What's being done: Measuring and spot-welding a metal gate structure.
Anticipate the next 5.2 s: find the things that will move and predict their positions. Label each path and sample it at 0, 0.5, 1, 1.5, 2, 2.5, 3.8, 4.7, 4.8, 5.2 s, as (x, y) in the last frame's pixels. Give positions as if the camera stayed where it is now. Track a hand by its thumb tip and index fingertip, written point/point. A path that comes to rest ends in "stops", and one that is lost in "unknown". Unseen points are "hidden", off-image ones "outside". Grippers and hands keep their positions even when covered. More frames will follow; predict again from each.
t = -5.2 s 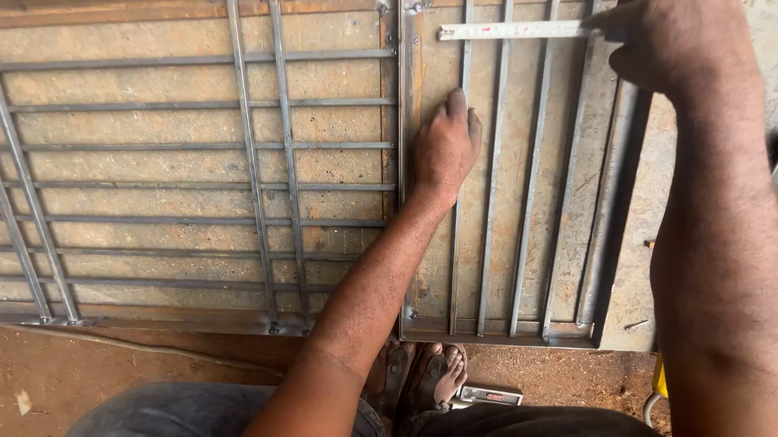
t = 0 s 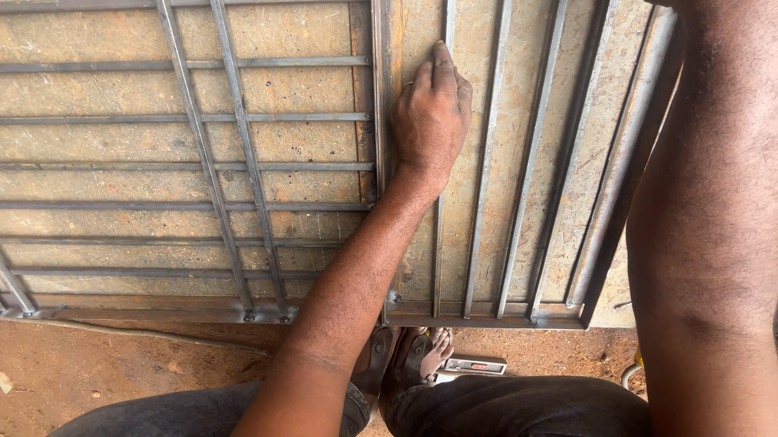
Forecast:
tape measure: hidden hidden (624, 59) (523, 277) (508, 295) stops
yellow welding electrode holder: (639, 358) (639, 358) (639, 358) (639, 358) (670, 284) (692, 310) (584, 119) (571, 122) (577, 127) (571, 124)
thin square steel bar: (442, 121) (441, 123) (436, 123) (419, 127) (422, 118) (428, 108) (436, 109) (433, 128) (433, 128) (430, 138)
left hand: (460, 75)/(437, 44) (459, 76)/(434, 44) (458, 68)/(427, 32) (434, 34)/(414, 27) (440, 33)/(416, 13) (445, 32)/outside (451, 36)/(429, 15) (446, 36)/outside stops

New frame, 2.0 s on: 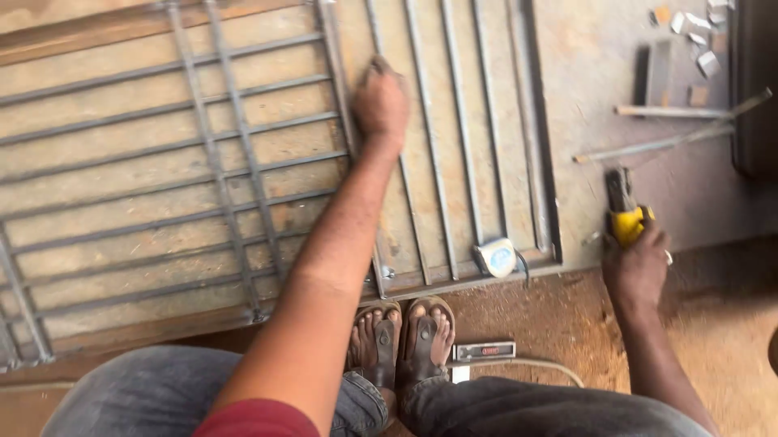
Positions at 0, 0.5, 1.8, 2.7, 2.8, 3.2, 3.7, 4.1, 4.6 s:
yellow welding electrode holder: (627, 218) (611, 170) (491, 54) (482, 56) (485, 55) (482, 57) (476, 58) (475, 57) (472, 65)
left hand: (397, 71)/(378, 61) (401, 67)/(375, 50) (406, 73)/(387, 61) (402, 70)/(381, 45) (404, 68)/(381, 44) (401, 66)/(380, 45) (399, 68)/(377, 47) (398, 69)/(385, 64) (400, 71)/(373, 47)
right hand: (605, 236)/(649, 219) (609, 190)/(648, 149) (468, 105)/(517, 32) (468, 107)/(509, 26) (469, 105)/(509, 26) (459, 105)/(510, 28) (469, 106)/(504, 28) (456, 108)/(503, 26) (451, 116)/(496, 30)

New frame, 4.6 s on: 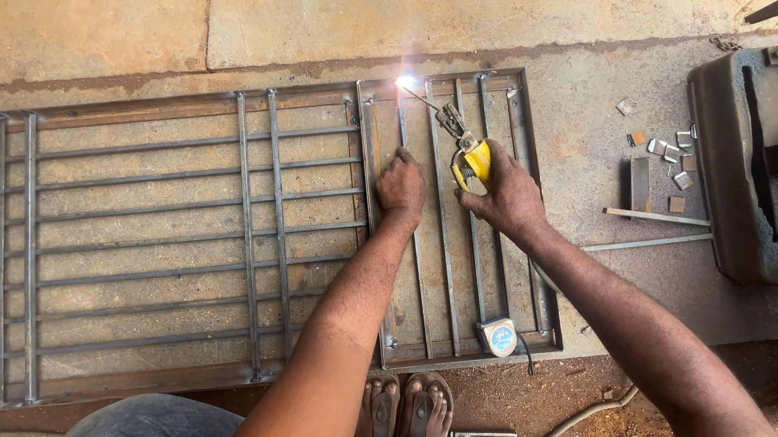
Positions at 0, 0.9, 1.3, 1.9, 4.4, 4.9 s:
tape measure: (498, 337) (498, 337) (498, 337) (504, 308) (513, 306) (515, 308)
yellow welding electrode holder: (473, 158) (632, 295) (623, 309) (602, 302) stops
left hand: (416, 166)/(395, 148) (412, 160)/(400, 147) (407, 173)/(393, 160) (471, 262)/(468, 250) unknown
right hand: (457, 197)/(490, 139) (624, 335)/(657, 281) (608, 336)/(627, 308) (502, 337)/(496, 292) (510, 324)/(498, 300) (510, 327)/(499, 302)

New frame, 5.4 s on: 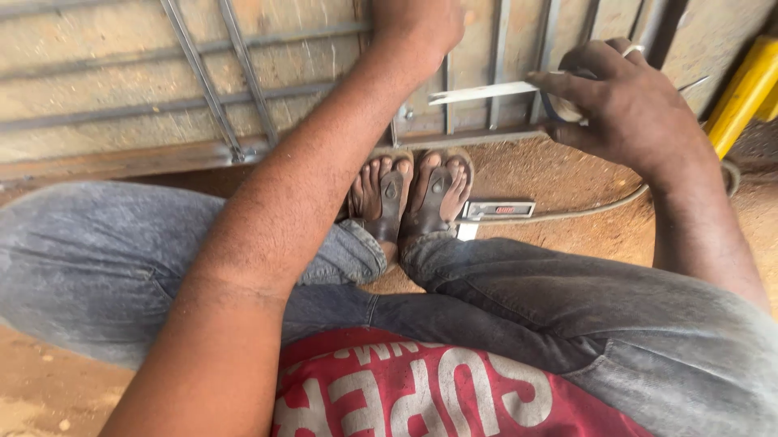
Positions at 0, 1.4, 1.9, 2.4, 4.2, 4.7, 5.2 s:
tape measure: (564, 100) (543, 85) stops
yellow welding electrode holder: (744, 95) hidden hidden hidden hidden (666, 174) (694, 133)

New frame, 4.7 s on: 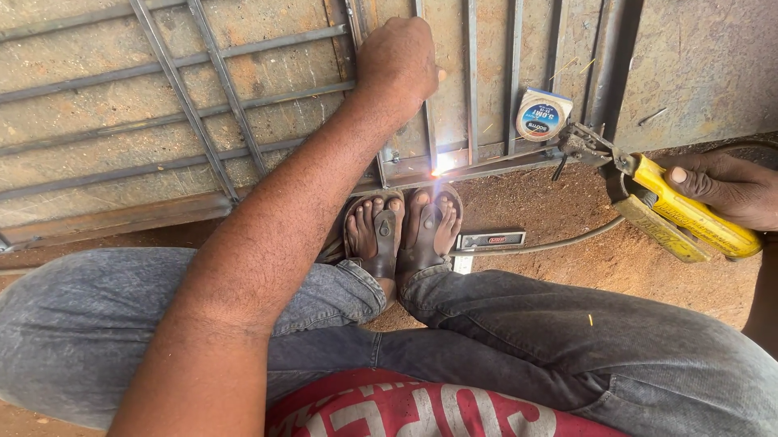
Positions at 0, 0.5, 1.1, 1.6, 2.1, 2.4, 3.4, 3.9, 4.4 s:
tape measure: (542, 117) (542, 117) (542, 117) (538, 109) (607, 107) (609, 113) (552, 117) (548, 109) (553, 106)
yellow welding electrode holder: (669, 198) (695, 160) (741, 96) stops
thin square steel bar: (424, 49) (429, 40) (412, 26) stops
thin square steel bar: (472, 49) (472, 49) (472, 49) (472, 49) (472, 49) (472, 49) (475, 88) (478, 94) (480, 100)
left hand: (439, 74)/(416, 60) (428, 71)/(417, 63) (491, 110)/(503, 86) (501, 96)/(506, 80) (491, 122)/(481, 113) (462, 50)/(454, 25) (439, 37)/(433, 53) unknown

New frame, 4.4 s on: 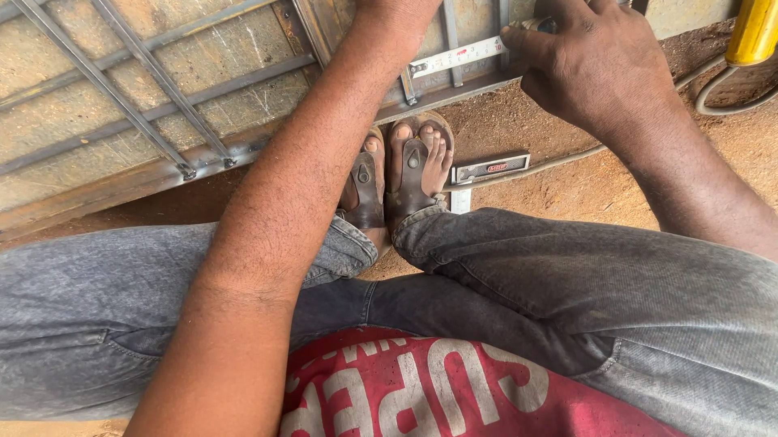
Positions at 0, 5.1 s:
tape measure: (535, 30) (595, 151)
left hand: outside/(360, 8) outside

